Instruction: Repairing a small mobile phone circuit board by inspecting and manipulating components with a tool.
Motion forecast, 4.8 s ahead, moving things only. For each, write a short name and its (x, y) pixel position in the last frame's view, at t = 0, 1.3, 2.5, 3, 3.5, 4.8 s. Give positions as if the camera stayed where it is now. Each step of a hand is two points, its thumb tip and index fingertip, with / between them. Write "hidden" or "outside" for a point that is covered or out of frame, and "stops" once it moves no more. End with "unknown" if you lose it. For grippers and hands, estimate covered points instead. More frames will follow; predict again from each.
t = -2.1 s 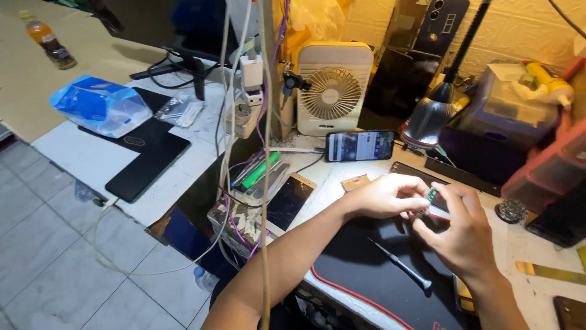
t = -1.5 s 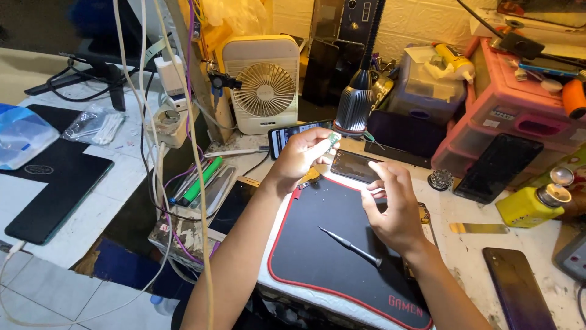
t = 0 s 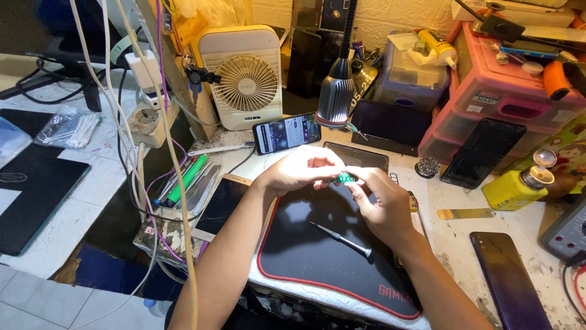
small green circuit board: (345, 178) (346, 183) (318, 134) (335, 151) (334, 149) (329, 154)
small white cleaning brush: (218, 149) (218, 149) (218, 149) (218, 149) (212, 151) (575, 246)
left hand: (342, 173)/(346, 170) (345, 177)/(350, 176) (320, 139)/(312, 125) (334, 158)/(333, 142) (334, 158)/(333, 137) (326, 160)/(325, 141)
right hand: (350, 185)/(350, 169) (347, 187)/(345, 175) (403, 160)/(399, 157) (399, 164)/(384, 177) (240, 166)/(240, 168) outside/(576, 235)

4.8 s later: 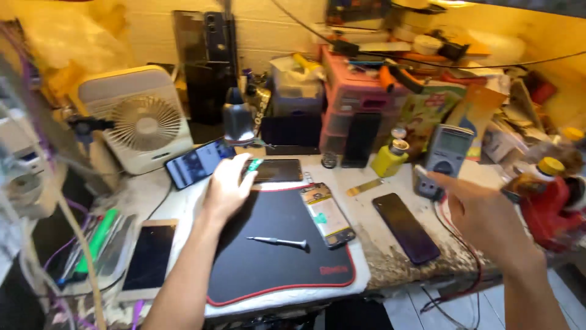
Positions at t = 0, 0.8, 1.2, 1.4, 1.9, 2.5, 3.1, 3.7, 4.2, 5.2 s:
small green circuit board: (255, 166) (263, 165) (263, 164) (262, 165) (264, 164) (264, 164) (266, 166) (262, 166) (265, 172) (263, 176)
small white cleaning brush: (430, 179) (417, 143) (418, 136) (424, 131) (416, 138) (417, 143) (416, 136) (288, 163) (290, 169) (288, 174)
left hand: (253, 172)/(248, 156) (262, 173)/(261, 158) (262, 173)/(261, 158) (262, 173)/(261, 158) (262, 173)/(262, 158) (263, 171)/(261, 156) (264, 173)/(265, 157) (261, 171)/(262, 158) (265, 173)/(273, 163) (264, 175)/(274, 167)
right hand: (452, 196)/(431, 172) (427, 150)/(414, 143) (430, 143)/(420, 134) (418, 143)/(421, 133) (406, 148)/(412, 140) (426, 149)/(423, 147) (433, 151)/(430, 150) (289, 163)/(285, 158) (292, 168)/(287, 170) (288, 172)/(284, 173)

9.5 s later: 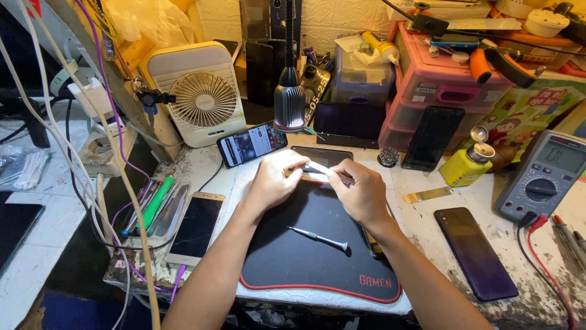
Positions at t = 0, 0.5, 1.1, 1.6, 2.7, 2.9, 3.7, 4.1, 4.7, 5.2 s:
small white cleaning brush: (330, 171) (330, 171) (332, 170) (327, 170) (494, 149) (494, 151) (492, 152) (492, 151) (329, 160) (327, 172)
right hand: (330, 172)/(332, 176) (331, 172)/(333, 176) (332, 169)/(333, 171) (329, 171)/(331, 173) (507, 154)/(498, 147) (508, 154)/(497, 149) (510, 154)/(495, 149) (508, 154)/(496, 149) (339, 163)/(326, 155) (331, 174)/(321, 167)

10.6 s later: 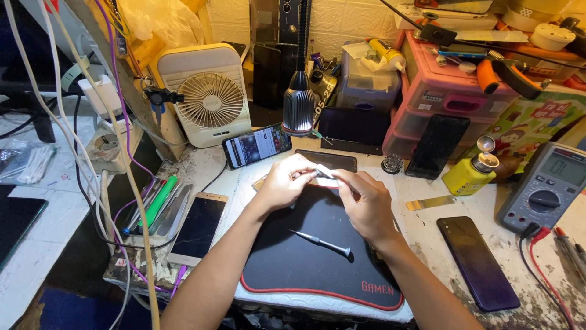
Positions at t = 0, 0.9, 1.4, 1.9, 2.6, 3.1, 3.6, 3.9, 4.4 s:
left hand: (314, 173)/(320, 170) (314, 173)/(321, 172) (318, 173)/(323, 171) (318, 170)/(319, 167) (319, 183)/(323, 174) (321, 185)/(326, 178) stops

